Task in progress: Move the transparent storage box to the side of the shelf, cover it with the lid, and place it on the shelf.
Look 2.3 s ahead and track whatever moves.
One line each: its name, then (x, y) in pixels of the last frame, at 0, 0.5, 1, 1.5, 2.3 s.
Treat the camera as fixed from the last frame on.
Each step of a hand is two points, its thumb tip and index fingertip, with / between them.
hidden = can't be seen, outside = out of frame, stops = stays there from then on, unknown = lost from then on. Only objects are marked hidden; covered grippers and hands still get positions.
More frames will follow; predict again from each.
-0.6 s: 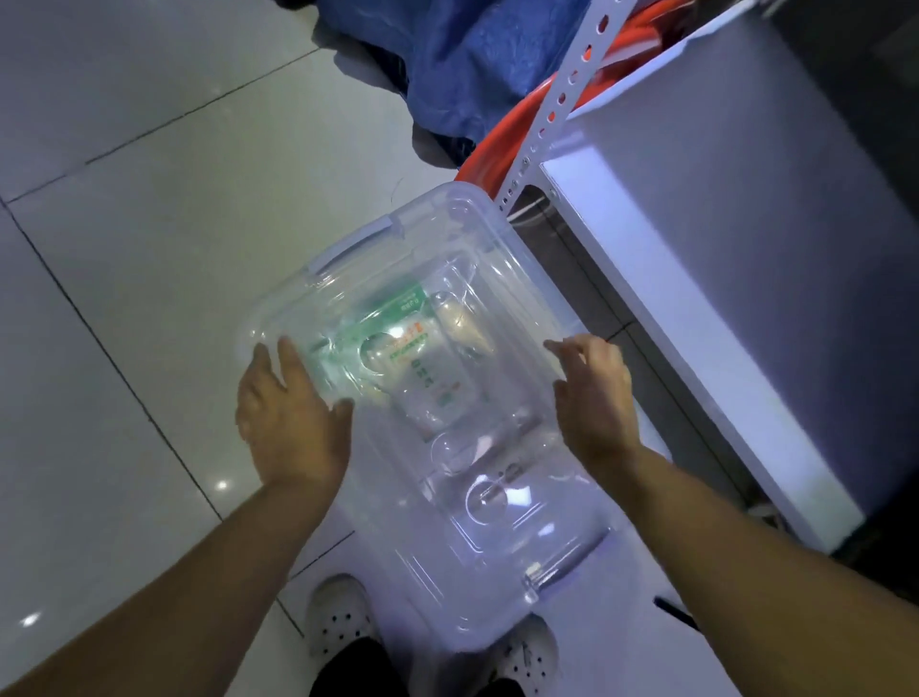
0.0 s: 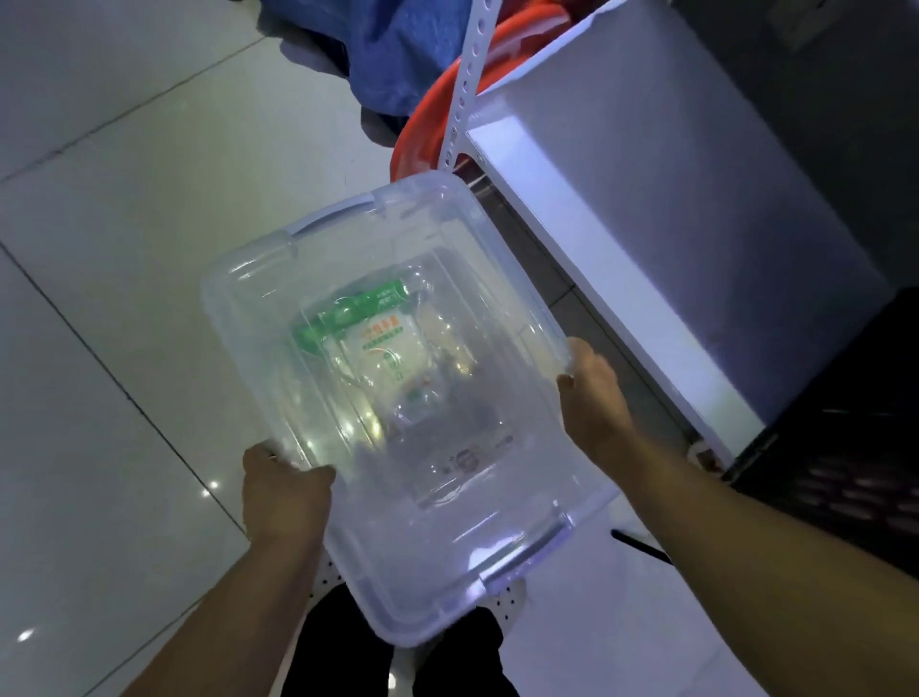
transparent lidded storage box: (421, 407) (525, 455) (703, 350) (679, 187) (766, 60)
left hand: (329, 473)/(288, 453) (314, 531)/(246, 455) (474, 280)/(455, 196) (426, 172)/(392, 144) (589, 50)/(578, 31)
right hand: (562, 370)/(558, 345) (791, 490)/(773, 441) outside/(914, 475) (852, 336)/(843, 360) (813, 279)/(778, 324)

